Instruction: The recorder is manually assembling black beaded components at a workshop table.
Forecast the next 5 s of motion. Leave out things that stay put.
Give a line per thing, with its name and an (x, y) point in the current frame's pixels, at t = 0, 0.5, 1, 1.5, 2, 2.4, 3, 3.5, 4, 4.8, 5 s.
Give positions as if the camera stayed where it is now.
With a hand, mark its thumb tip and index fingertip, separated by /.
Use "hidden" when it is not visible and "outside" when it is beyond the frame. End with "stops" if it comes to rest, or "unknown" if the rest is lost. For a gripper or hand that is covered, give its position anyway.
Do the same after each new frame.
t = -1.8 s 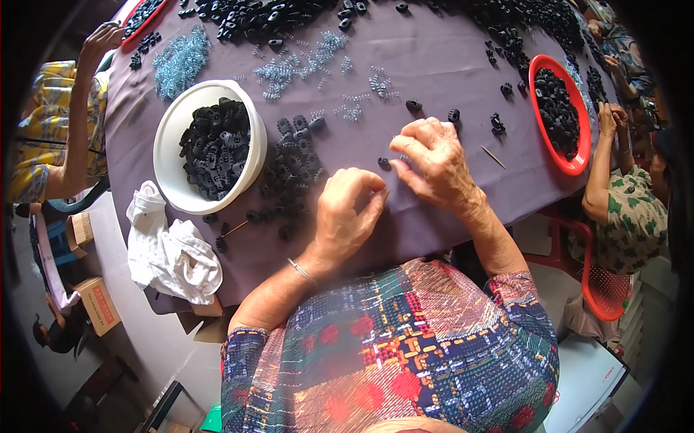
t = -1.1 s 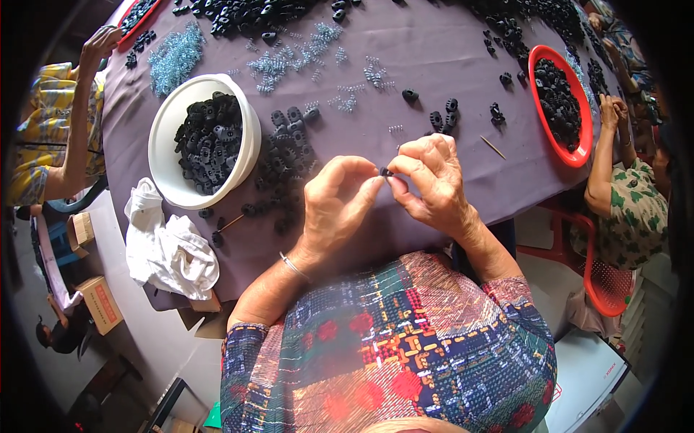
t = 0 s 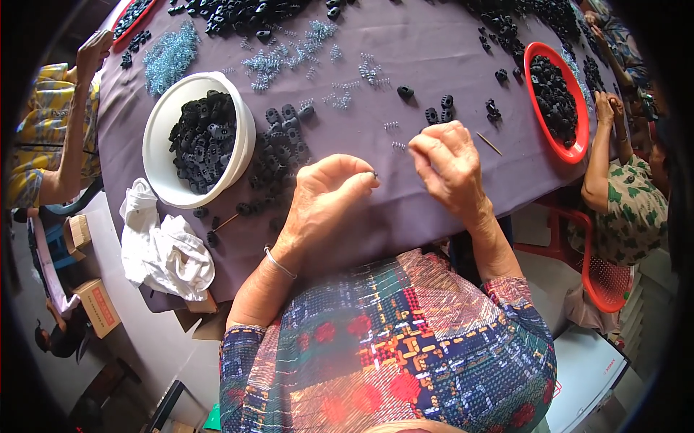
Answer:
black oval plastic housing: (428, 135) (428, 135) (425, 132) (398, 162) (391, 186) (378, 173) (366, 161) (383, 175) (385, 181) (416, 263) (412, 245)
left hand: (369, 180)/(371, 177) (367, 181)/(368, 177) (371, 184)/(369, 177) (371, 181)/(371, 158) (384, 198)/(384, 182) (370, 185)/(369, 171) (362, 171)/(360, 158) (377, 187)/(375, 172) (381, 193)/(387, 183) (416, 266)/(418, 264) (409, 247)/(414, 242)
right hand: (418, 152)/(417, 145) (440, 143)/(442, 135) (430, 141)/(431, 131) (407, 170)/(407, 160) (403, 190)/(403, 177) (419, 151)/(418, 145) (407, 158)/(408, 151) (402, 177)/(403, 169) (411, 182)/(405, 170) (377, 178)/(364, 164) (391, 161)/(384, 151)

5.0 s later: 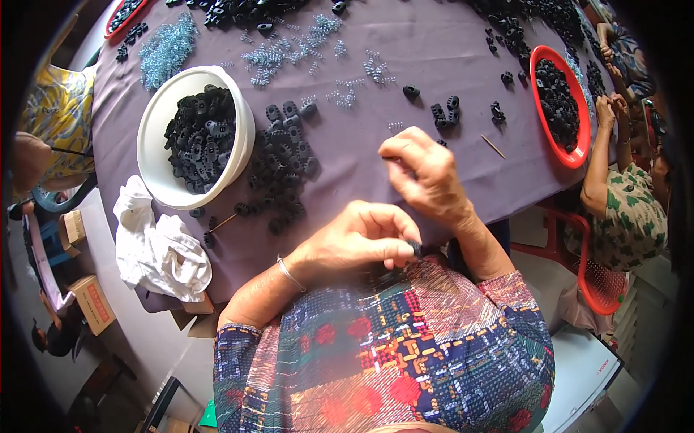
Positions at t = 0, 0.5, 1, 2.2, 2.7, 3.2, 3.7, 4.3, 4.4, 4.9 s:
small black plastic plunger: hidden (418, 174) (403, 182) (393, 178) (392, 179) (390, 179) (391, 176) hidden hidden hidden
black oval plastic housing: (415, 249) (393, 186) (394, 186) (387, 179) (385, 180) (384, 179) (387, 177) (380, 174) (382, 175) (385, 184)
left hand: (412, 250)/(416, 245) (385, 191)/(390, 183) (386, 193)/(390, 182) (383, 186)/(385, 178) (382, 186)/(383, 179) (381, 186)/(381, 177) (384, 184)/(385, 178) (369, 176)/(377, 172) (370, 177)/(378, 174) (377, 184)/(381, 181)
right hand: (393, 161)/(387, 151) (419, 176)/(417, 165) (408, 184)/(405, 173) (401, 179)/(400, 174) (399, 180)/(397, 177) (397, 180)/(395, 176) (398, 174)/(394, 169) (378, 190)/(391, 154) (379, 191)/(391, 158) (384, 195)/(395, 176)

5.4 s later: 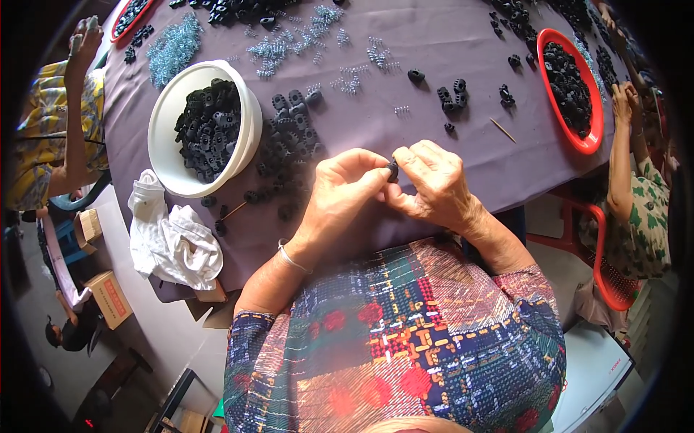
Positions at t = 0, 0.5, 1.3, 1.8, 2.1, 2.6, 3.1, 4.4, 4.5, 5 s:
black oval plastic housing: (393, 170) (394, 172) (393, 167) (292, 179) hidden hidden hidden hidden hidden hidden
small metal coil spring: (401, 109) (401, 109) (401, 109) (401, 109) (401, 109) (401, 109) (401, 109) (401, 109) (401, 109) (413, 153)
black oval plastic housing: (415, 76) (415, 76) (415, 76) (415, 76) (415, 76) (415, 76) (413, 76) (380, 147) (378, 147) (385, 149)
left hand: (385, 173)/(390, 170) (388, 175)/(392, 173) (392, 174)/(393, 168) (312, 147)/(303, 134) (199, 139)/(181, 130) (403, 189)/(407, 175) (407, 183)/(407, 174) (371, 143)/(374, 139) (368, 142)/(372, 139) (372, 144)/(377, 141)
right hand: (391, 181)/(404, 165) (386, 183)/(402, 163) (404, 182)/(395, 152) (430, 172)/(421, 170) (420, 158)/(413, 164) (463, 133)/(469, 129) (415, 94)/(415, 77) (413, 138)/(408, 122) (415, 155)/(411, 139) (419, 157)/(421, 150)

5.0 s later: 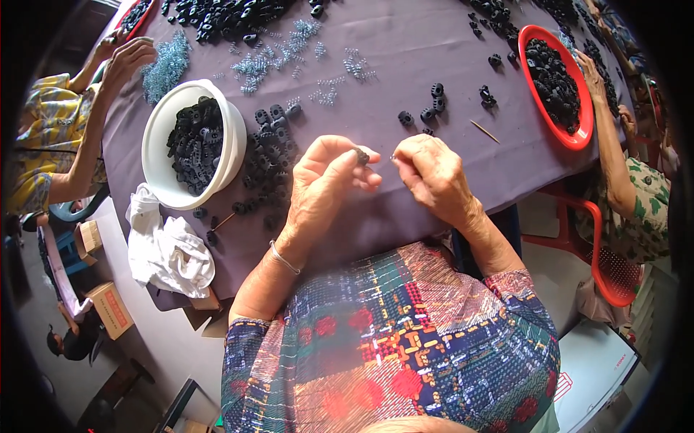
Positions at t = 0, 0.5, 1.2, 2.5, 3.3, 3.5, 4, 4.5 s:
black oval plastic housing: (361, 157) (373, 163) (378, 163) (388, 178) stops
small black plastic plunger: (427, 132) (427, 132) (427, 132) (418, 149) (395, 173) stops
left hand: (350, 153)/(355, 150) (371, 171)/(369, 160) (373, 172)/(373, 159) (384, 188)/(387, 177) stops
right hand: (399, 164)/(400, 156) (401, 161)/(396, 145) (395, 163)/(388, 148) (418, 156)/(420, 145) (401, 174)/(399, 164) (399, 172)/(397, 163) (401, 171)/(397, 163) (400, 174)/(395, 169)

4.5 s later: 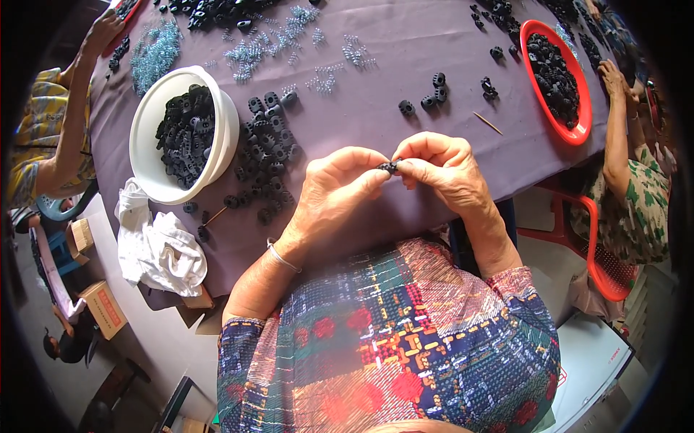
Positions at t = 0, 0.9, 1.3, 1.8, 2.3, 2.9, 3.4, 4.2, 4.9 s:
black oval plastic housing: (387, 167) (381, 161) (381, 163) (378, 158) (377, 158) (371, 148) (370, 151) (372, 163) (378, 150)
small black plastic plunger: (395, 166) (387, 160) (384, 161) (380, 159) (381, 157) hidden hidden hidden hidden
left hand: (384, 177)/(384, 165) (378, 169)/(377, 159) (377, 170)/(377, 160) (374, 166)/(373, 160) (375, 164)/(375, 157) (364, 153)/(367, 149) (362, 153)/(365, 153) (364, 158)/(365, 158) (371, 155)/(375, 151)
right hand: (401, 165)/(396, 159) (393, 160)/(390, 158) (392, 158)/(388, 157) (387, 154)/(385, 157) (386, 154)/(383, 151) (371, 168)/(378, 131) (369, 165)/(376, 137) (365, 170)/(376, 152) (374, 164)/(380, 140)

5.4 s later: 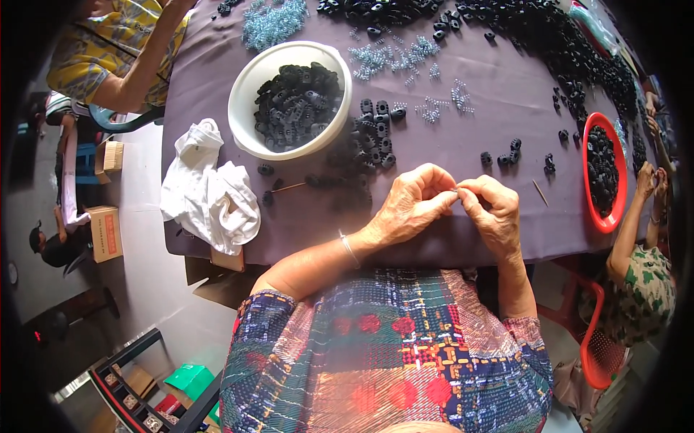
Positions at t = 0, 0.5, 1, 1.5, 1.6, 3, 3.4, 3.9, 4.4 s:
black oval plastic housing: (455, 189) (391, 147) hidden hidden hidden hidden hidden hidden hidden
left hand: (453, 193)/(452, 187) (451, 202)/(452, 195) (460, 229)/(461, 218) (457, 253)/(460, 240) (460, 251)/(465, 237) (442, 209)/(449, 199) (427, 186)/(433, 173) (417, 169)/(431, 151) (423, 176)/(436, 159)
right hand: (462, 194)/(460, 188) (408, 146)/(398, 135) (396, 148)/(375, 126) (423, 178)/(412, 161) (405, 158)/(392, 131) (513, 168)/(515, 156) (498, 166)/(503, 148) (480, 159)/(486, 142) (440, 184)/(438, 159)

